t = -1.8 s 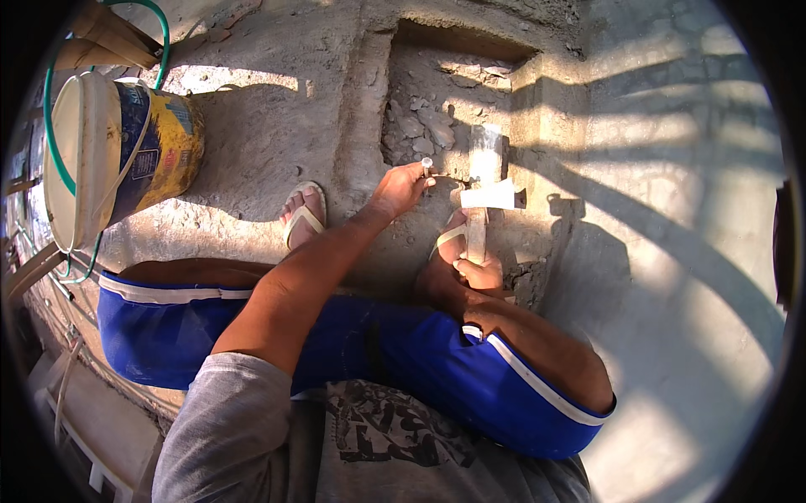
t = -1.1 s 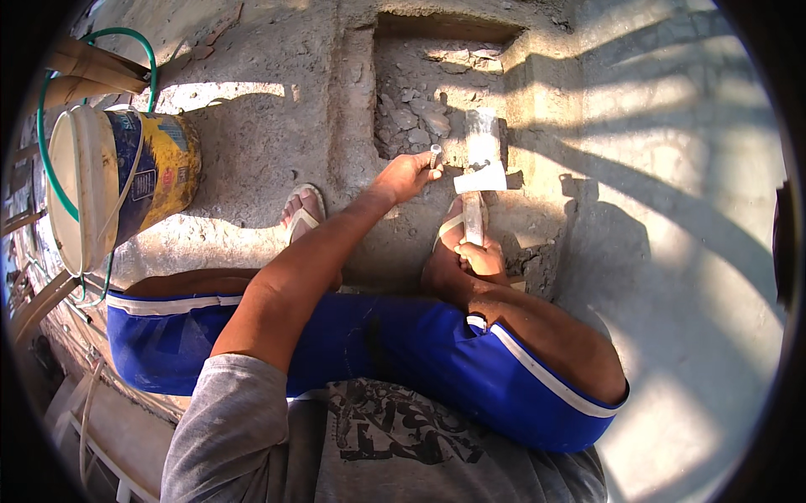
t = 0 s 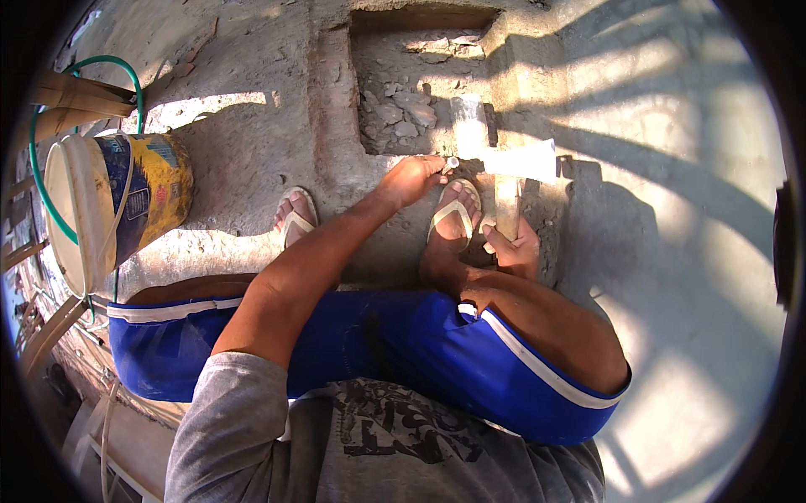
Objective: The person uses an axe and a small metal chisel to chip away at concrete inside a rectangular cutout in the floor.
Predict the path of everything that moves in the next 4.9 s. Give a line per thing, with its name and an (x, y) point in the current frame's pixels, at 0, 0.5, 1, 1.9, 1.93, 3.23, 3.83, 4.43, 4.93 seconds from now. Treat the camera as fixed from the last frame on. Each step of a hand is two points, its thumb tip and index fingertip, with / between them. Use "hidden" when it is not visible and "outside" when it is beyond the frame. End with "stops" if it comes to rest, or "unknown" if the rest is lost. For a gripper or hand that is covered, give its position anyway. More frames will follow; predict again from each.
wooden-handled axe: (508, 186) (518, 188) (514, 198) (554, 219) (494, 203) (505, 197) (504, 190) (633, 167) (494, 178)
small metal chisel: (448, 167) (462, 184) (467, 180) (458, 183) (458, 181) (415, 143) (448, 165) (454, 169) (454, 171)
left hand: (444, 180)/(445, 170) (450, 194)/(454, 185) (460, 187)/(460, 191) (448, 190)/(450, 188) (448, 191)/(449, 190) (419, 156)/(417, 150) (442, 179)/(447, 169) (444, 179)/(446, 178) (451, 180)/(455, 186)
right hand: (483, 227)/(487, 220) (521, 237)/(531, 227) (512, 231)/(518, 228) (524, 224)/(530, 223) (515, 232)/(521, 229) (480, 242)/(486, 232) (487, 239)/(492, 229) (576, 204)/(584, 193) (511, 230)/(515, 219)

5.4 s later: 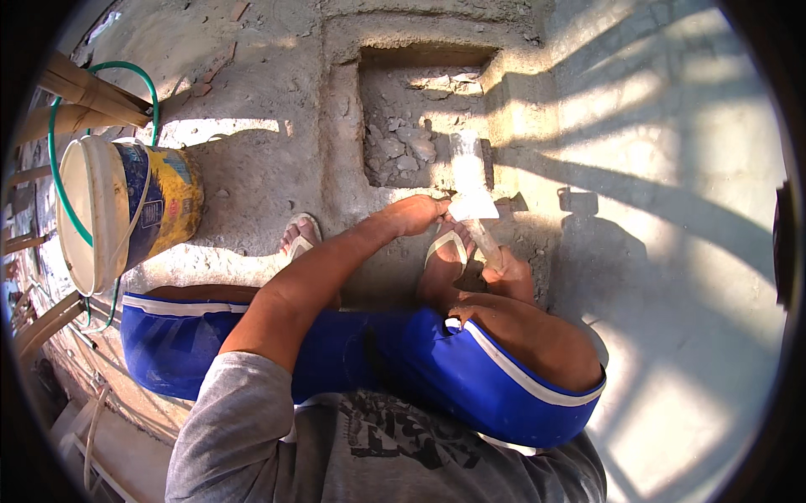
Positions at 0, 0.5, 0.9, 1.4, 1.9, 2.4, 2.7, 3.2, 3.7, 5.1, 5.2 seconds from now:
wooden-handled axe: (476, 225) (504, 231) (501, 209) (499, 219) (507, 198) (480, 220) (618, 227) (509, 221) (480, 226) (469, 227) (470, 227)
small metal chisel: (447, 205) (447, 211) (418, 182) (426, 187) (438, 210) (448, 208) (445, 209) (420, 179) (408, 183) (398, 175) (391, 155)
left hand: (446, 206)/(439, 219) (444, 208)/(438, 221) (419, 188)/(420, 190) (426, 203)/(427, 195) (434, 218)/(430, 212) (440, 218)/(441, 209) (433, 218)/(437, 208) (417, 192)/(418, 186) (410, 194)/(413, 192) (407, 179)/(408, 172) (401, 160)/(403, 154)
right hand: (500, 254)/(505, 248) (504, 248)/(506, 243) (480, 258)/(485, 252) (478, 265)/(482, 258) (497, 248)/(501, 237) (484, 261)/(488, 251) (544, 233)/(554, 229) (480, 259)/(484, 251) (458, 271)/(463, 255) (456, 273)/(456, 260) (457, 272)/(458, 261)

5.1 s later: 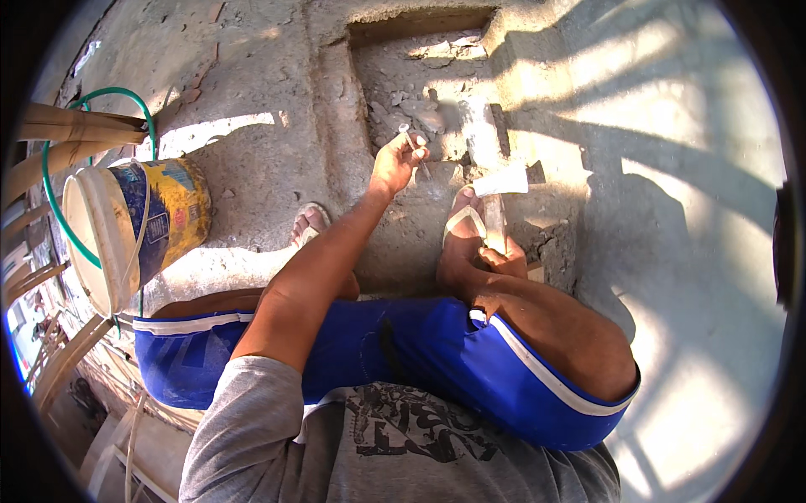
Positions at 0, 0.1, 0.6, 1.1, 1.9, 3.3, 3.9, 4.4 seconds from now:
wooden-handled axe: (494, 200) (496, 200) (487, 160) (491, 171) hidden (454, 322) (476, 308) (487, 276)
small metal chisel: (414, 150) (405, 129) (412, 116) (451, 102) (519, 82) (460, 160) (460, 162) (457, 174)
left hand: (424, 154)/(424, 146) (416, 134)/(417, 127) (420, 112)/(422, 109) outside (505, 88)/(511, 87) (461, 162)/(462, 160) (461, 173)/(461, 169) (460, 184)/(456, 173)
right hand: (483, 250)/(483, 236) (484, 249)/(484, 237) (482, 212)/(483, 205) (492, 210)/(495, 195) (489, 346)/(500, 344) (437, 338)/(455, 338) (452, 322)/(455, 329) (453, 297)/(450, 300)

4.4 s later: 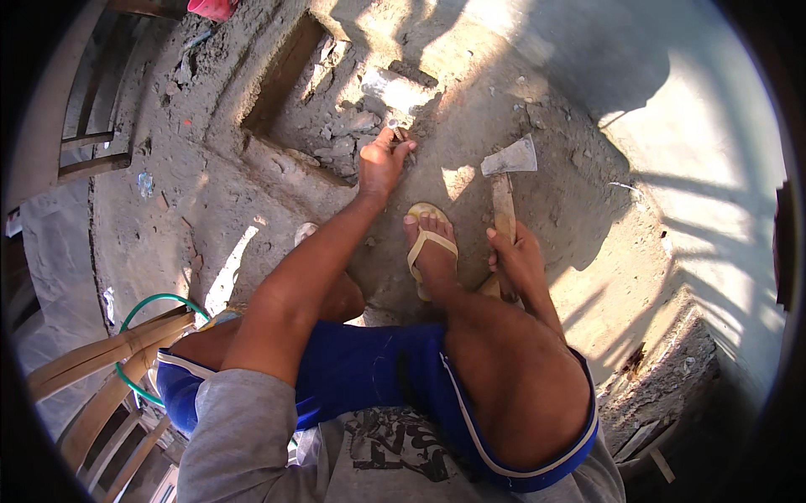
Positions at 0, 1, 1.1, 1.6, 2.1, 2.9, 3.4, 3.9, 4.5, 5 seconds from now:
wooden-handled axe: (502, 187) (629, 184) (483, 149) (495, 147) (568, 173) (507, 134) (523, 164) (493, 138) (509, 99) (479, 118)
small metal chisel: (401, 138) (417, 133) (429, 133) (426, 138) (432, 140) (402, 169) (382, 121) (430, 148) stops
left hand: (411, 142)/(400, 138) (423, 142)/(407, 140) (428, 143)/(414, 139) (430, 145)/(425, 133) (432, 149)/(429, 134) (399, 167)/(404, 157) (398, 128)/(395, 123) (433, 156)/(428, 148) (433, 160)/(424, 153) (429, 152)/(422, 145)
right hand: (491, 230)/(494, 235) (501, 161)/(513, 152) (475, 178)/(486, 172) (485, 170)/(497, 163) (516, 167)/(529, 150) (489, 181)/(502, 169) (505, 210)/(512, 203) (497, 199)/(509, 188) (509, 169)/(519, 154) (489, 181)/(499, 165)

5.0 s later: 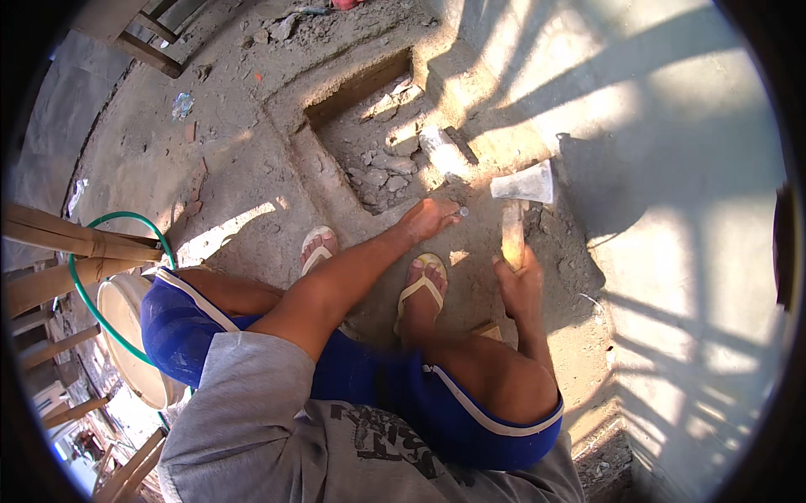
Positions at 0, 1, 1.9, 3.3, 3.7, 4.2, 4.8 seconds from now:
wooden-handled axe: (514, 207) (495, 221) (556, 254) (689, 251) (515, 220) (504, 199) (520, 136)
left hand: (457, 216)/(453, 208) (461, 224)/(459, 215) (466, 224)/(462, 216) (455, 225)/(454, 215) (457, 223)/(457, 212) (462, 235)/(462, 213) (456, 237)/(462, 215)
right hand: (501, 257)/(512, 247) (495, 267)/(506, 255) (530, 260)/(537, 257) (613, 226)/(623, 227) (514, 274)/(520, 264) (524, 249)/(527, 238) (529, 210)/(531, 192)

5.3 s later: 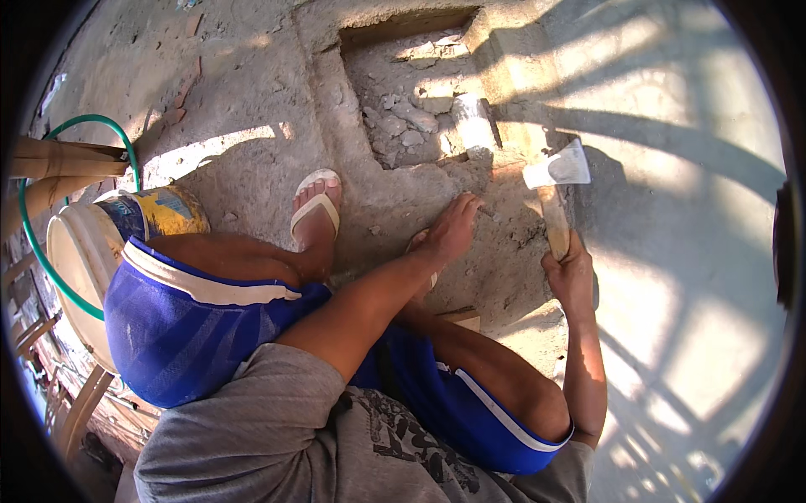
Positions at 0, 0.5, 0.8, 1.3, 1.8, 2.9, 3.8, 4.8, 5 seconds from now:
wooden-handled axe: (550, 197) (511, 234) (531, 244) (522, 274) (674, 320) (589, 219) (506, 248) (501, 274) (502, 270)
small metal chisel: (481, 209) (478, 225) (487, 217) (477, 166) (493, 189) (494, 200) (490, 218) (464, 136) (471, 165)
left hand: (470, 221)/(481, 203) (467, 226)/(476, 213) (467, 213)/(477, 204) (480, 171)/(476, 164) (485, 198)/(487, 188) (485, 207)/(490, 193) (480, 225)/(489, 219) (478, 151)/(473, 144) (477, 171)/(470, 164)
right hand: (551, 259)/(559, 239) (534, 285)/(541, 269) (508, 290)/(516, 285) (493, 299)/(495, 300) (624, 304)/(633, 303) (560, 255)/(561, 259) (498, 286)/(502, 290) (476, 300)/(475, 304) (478, 295)/(476, 300)

